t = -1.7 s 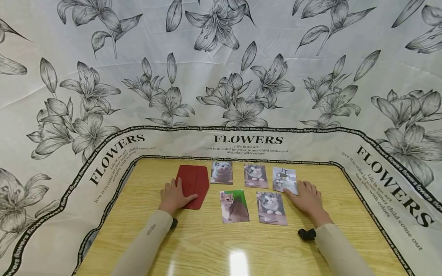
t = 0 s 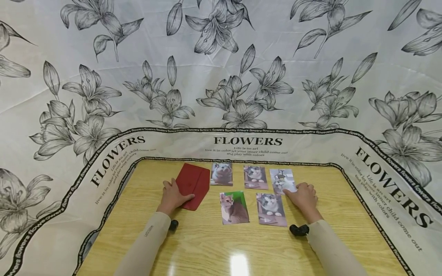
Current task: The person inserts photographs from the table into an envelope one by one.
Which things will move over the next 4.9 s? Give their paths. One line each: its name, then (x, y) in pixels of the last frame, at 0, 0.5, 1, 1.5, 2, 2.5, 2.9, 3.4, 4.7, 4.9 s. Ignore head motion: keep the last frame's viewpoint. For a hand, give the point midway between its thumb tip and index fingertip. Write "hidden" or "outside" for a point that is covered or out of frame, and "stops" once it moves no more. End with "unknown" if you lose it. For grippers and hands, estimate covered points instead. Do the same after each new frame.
pale white cat photo: (283, 181) (284, 181) (287, 182) (277, 175) (258, 174) (236, 175) (225, 175) (219, 176) (213, 179) (211, 178)
left hand: (190, 186) (192, 186) (193, 186) (194, 185) (196, 185) (196, 185) (200, 184) stops
right hand: (297, 189) (298, 188) (304, 183) (293, 177) (274, 176) (252, 177) (241, 177) (235, 178) (225, 181) (223, 181)

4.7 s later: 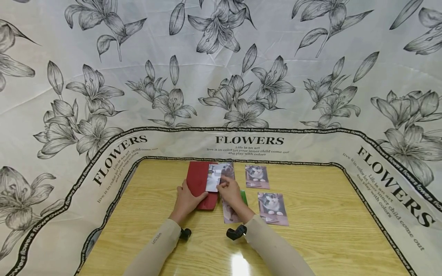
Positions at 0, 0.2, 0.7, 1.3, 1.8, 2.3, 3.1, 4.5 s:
right hand: (226, 180) (225, 180) (221, 181) (217, 181) (216, 181) (224, 177) (250, 174) (270, 179)

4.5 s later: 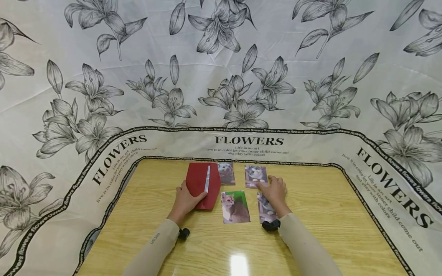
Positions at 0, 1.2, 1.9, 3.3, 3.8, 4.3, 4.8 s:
gray and white cat photo: (256, 176) (255, 176) (256, 177) (244, 173) (235, 174) (224, 177) (220, 177)
right hand: (270, 179) (268, 181) (273, 178) (261, 174) (252, 175) (241, 177) (236, 178)

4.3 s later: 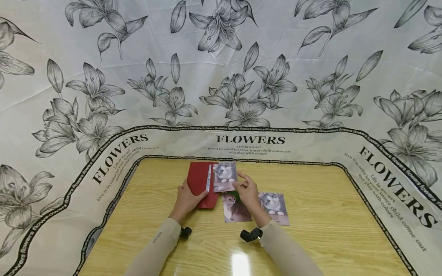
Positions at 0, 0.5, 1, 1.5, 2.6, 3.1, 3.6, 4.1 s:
gray and white cat photo: (225, 176) (221, 177) (219, 177) (218, 177) (214, 177) (212, 177) stops
right hand: (242, 177) (238, 178) (236, 177) (233, 178) (226, 179) (222, 179) (219, 179) (218, 179)

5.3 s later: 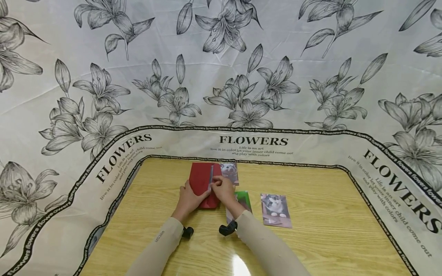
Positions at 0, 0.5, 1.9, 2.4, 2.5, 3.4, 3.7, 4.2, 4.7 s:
right hand: (219, 179) (231, 176) (241, 176) stops

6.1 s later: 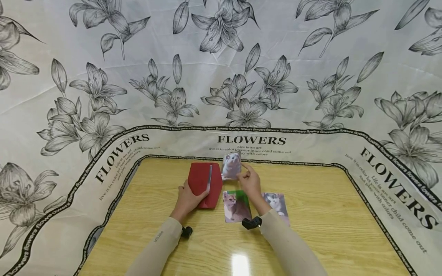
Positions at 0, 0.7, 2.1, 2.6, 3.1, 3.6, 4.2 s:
gray cat face photo: (231, 166) (235, 163) (219, 177) (216, 176) (215, 176) stops
right hand: (246, 168) (250, 167) (234, 179) (230, 178) (226, 179) (224, 178) (221, 179)

